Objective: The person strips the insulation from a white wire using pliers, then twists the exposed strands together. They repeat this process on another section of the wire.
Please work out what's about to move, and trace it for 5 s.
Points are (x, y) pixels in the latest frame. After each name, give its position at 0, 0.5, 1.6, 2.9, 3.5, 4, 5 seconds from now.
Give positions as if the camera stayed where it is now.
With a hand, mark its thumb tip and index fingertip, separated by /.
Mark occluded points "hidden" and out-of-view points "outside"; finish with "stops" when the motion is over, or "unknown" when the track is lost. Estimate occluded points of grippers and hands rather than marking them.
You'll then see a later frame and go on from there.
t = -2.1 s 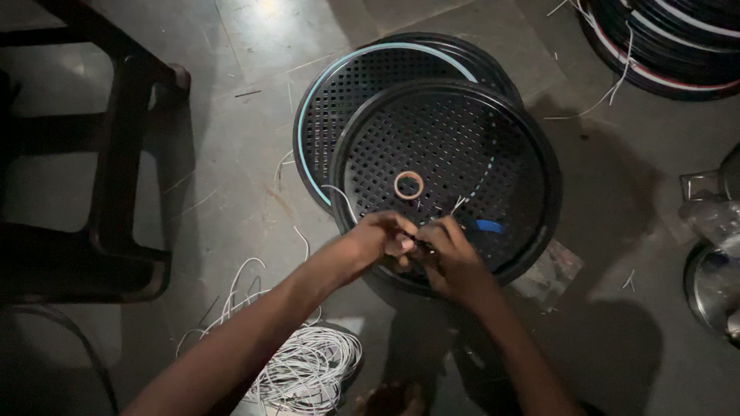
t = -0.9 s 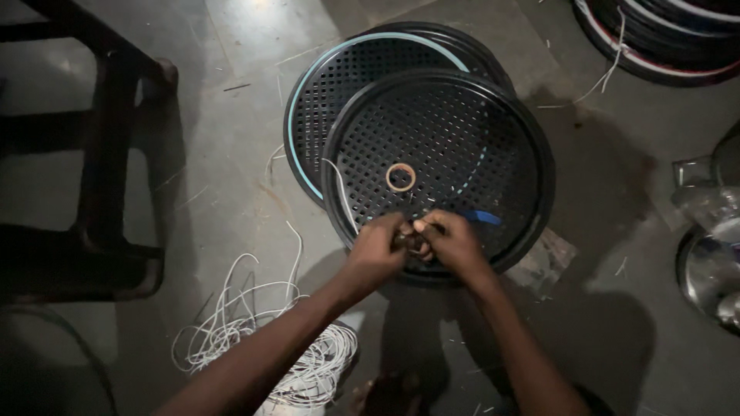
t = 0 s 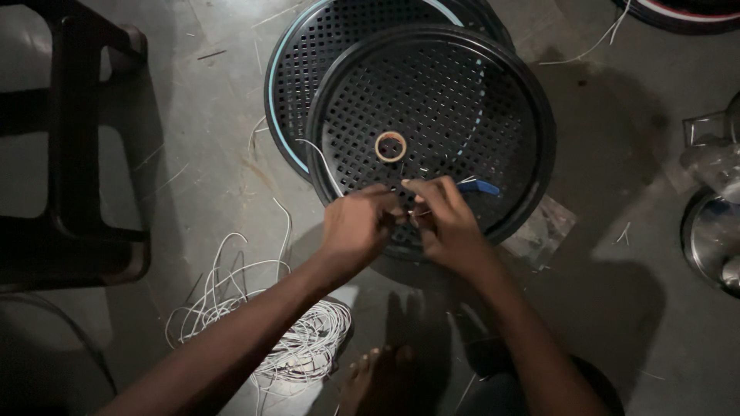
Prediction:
short white wire: (405, 214) (406, 218) (401, 227) (388, 221) (389, 218) (388, 216) (400, 192)
left hand: (390, 218)/(399, 212) (398, 235)/(404, 228) (382, 223)/(398, 216) (383, 210)/(374, 193) (383, 219)/(385, 194) (381, 207)/(384, 188) (376, 178)/(389, 142)
right hand: (419, 213)/(406, 181) (422, 228)/(403, 186) (417, 215)/(415, 210) (401, 220)/(403, 214) (409, 225)/(406, 218) (407, 221)/(406, 213) (427, 199)/(430, 184)

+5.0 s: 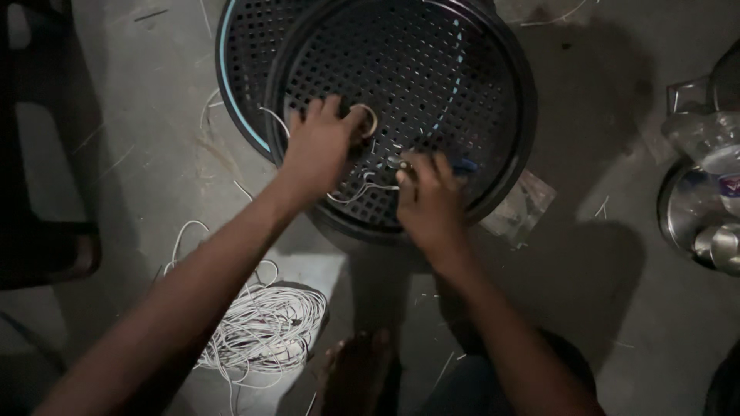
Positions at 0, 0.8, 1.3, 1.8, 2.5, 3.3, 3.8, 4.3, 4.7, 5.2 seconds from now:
short white wire: (365, 185) (365, 185) (365, 185) (365, 185) (365, 185) (365, 185) (401, 176) (378, 175) (370, 168) (380, 173)
tape roll: (362, 120) (412, 166) (394, 136) hidden hidden (344, 122) stops
left hand: (347, 154)/(361, 113) (416, 194)/(419, 165) (394, 169)/(403, 143) (426, 193)/(445, 124) (419, 49)/(405, 38) (375, 215)/(386, 193) (385, 207)/(395, 195) (381, 189)/(379, 195) (376, 181)/(374, 185) (371, 196)/(387, 155)
right hand: (403, 176)/(406, 159) (436, 148)/(443, 133) (471, 128)/(456, 131) (422, 179)/(399, 170) (413, 149)/(397, 173) (414, 200)/(432, 188) (429, 162)/(417, 167) (409, 167)/(414, 141) (408, 176)/(416, 156) (396, 177)/(410, 159)

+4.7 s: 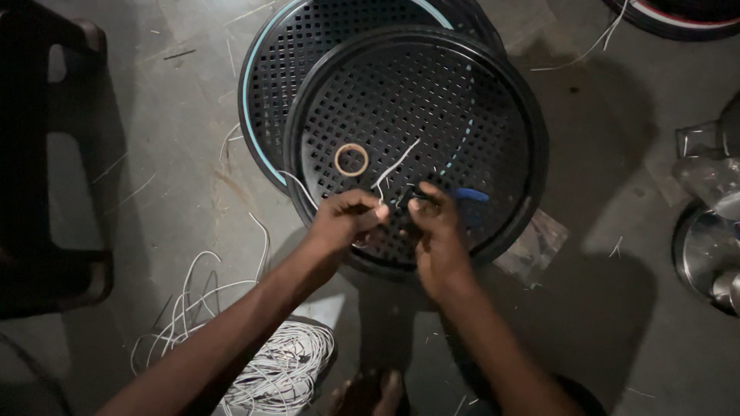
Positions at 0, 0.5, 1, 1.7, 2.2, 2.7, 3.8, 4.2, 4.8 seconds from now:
short white wire: (380, 201) (392, 206) (392, 206) (399, 200) (409, 200) (413, 189) (407, 197) (410, 196) (418, 199)
left hand: (385, 209)/(383, 213) (381, 225)/(395, 185) (382, 211)/(397, 187) (390, 214)/(398, 177) (373, 243)/(402, 188) (384, 230)/(401, 179) (388, 240)/(409, 187) (394, 231)/(404, 180) (397, 226)/(406, 188)
right hand: (415, 206)/(423, 185) (404, 206)/(418, 188) (401, 208)/(416, 191) (396, 214)/(428, 191) (398, 213)/(430, 186) (400, 203)/(436, 182) (402, 213)/(431, 180) (395, 226)/(413, 190) (411, 214)/(439, 190)

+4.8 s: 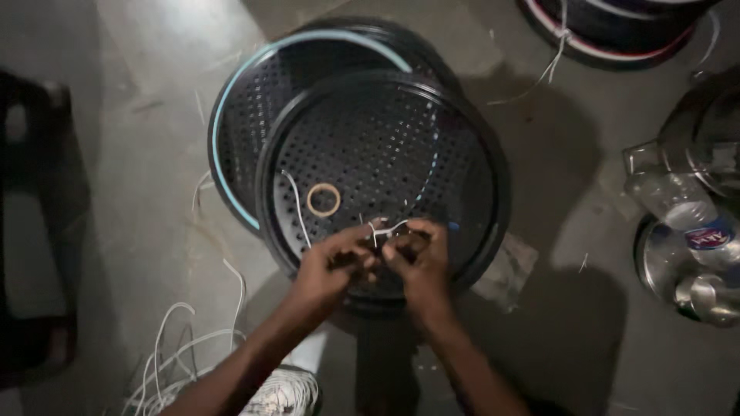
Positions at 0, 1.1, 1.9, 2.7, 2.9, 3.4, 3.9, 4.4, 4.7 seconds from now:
short white wire: (376, 239) (375, 237) (369, 236) (367, 237) (370, 237) (371, 236) (366, 250) (374, 257) (381, 260)
left hand: (370, 258)/(377, 220) (363, 273)/(375, 223) (372, 264)/(364, 217) (368, 255)/(360, 222) (368, 258)/(363, 221) (354, 275)/(367, 218) (356, 275)/(335, 244) (372, 275)/(365, 258) (367, 284)/(369, 256)
right hand: (384, 244)/(409, 219) (376, 254)/(391, 225) (378, 241)/(386, 229) (369, 251)/(375, 247) (367, 249)/(372, 247) (371, 250)/(373, 247) (383, 238)/(380, 240) (380, 240)/(383, 245) (393, 226)/(391, 226)

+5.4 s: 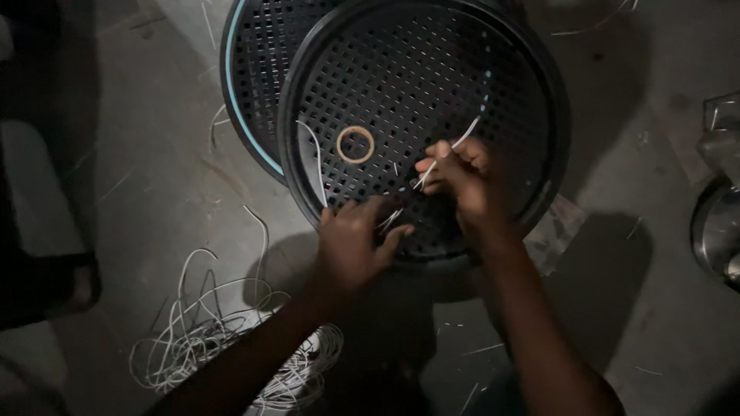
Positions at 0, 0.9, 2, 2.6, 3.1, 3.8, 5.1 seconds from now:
short white wire: (402, 202) (396, 203) (380, 186) (380, 187) (372, 200) (369, 210) (367, 205)
left hand: (411, 230)/(389, 205) (377, 255)/(381, 232) (345, 249)/(347, 208) (345, 236)/(355, 213) (349, 231)/(350, 222) (353, 239)/(342, 232) (355, 232)/(348, 238)
right hand: (441, 144)/(432, 152) (404, 141)/(408, 146) (407, 126)/(422, 129) (407, 144)/(408, 143) (407, 220)/(376, 190) (388, 221)/(361, 211) (383, 229)/(369, 207)

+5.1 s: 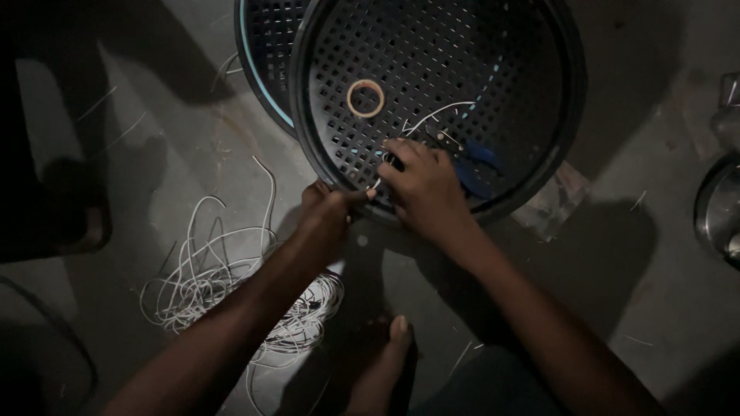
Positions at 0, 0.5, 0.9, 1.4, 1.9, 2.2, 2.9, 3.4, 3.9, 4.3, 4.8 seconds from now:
short white wire: (383, 168) (382, 167) (380, 176) (376, 180) (382, 179) (384, 180) (385, 175) (394, 173) (371, 126) (362, 132) (364, 132)
black perforated round tray: (437, 88) (437, 88) (437, 88) (437, 88) (437, 88) (437, 88) (431, 98) (434, 101) (418, 63) (421, 70) (419, 72)
small clear plastic bag: (555, 200) (555, 200) (555, 200) (555, 200) (555, 200) (555, 200) (555, 200) (555, 200) (573, 188) (553, 200) (602, 187)
left hand: (368, 195)/(361, 201) (356, 192)/(349, 189) (359, 215)/(357, 211) (358, 187)/(367, 193) (370, 195)/(332, 172) (368, 206)/(367, 187) (364, 196)/(336, 186) (372, 199)/(376, 184) (339, 154)/(312, 133) (340, 156)/(321, 134) (344, 163)/(322, 139)
right hand: (397, 194)/(385, 169) (394, 198)/(381, 173) (397, 201)/(383, 177) (390, 197)/(381, 175) (393, 199)/(385, 174) (392, 193)/(384, 172) (388, 190)/(387, 173) (395, 181)/(396, 165) (584, 205)/(582, 189) (552, 207)/(571, 201) (574, 203)/(588, 199)

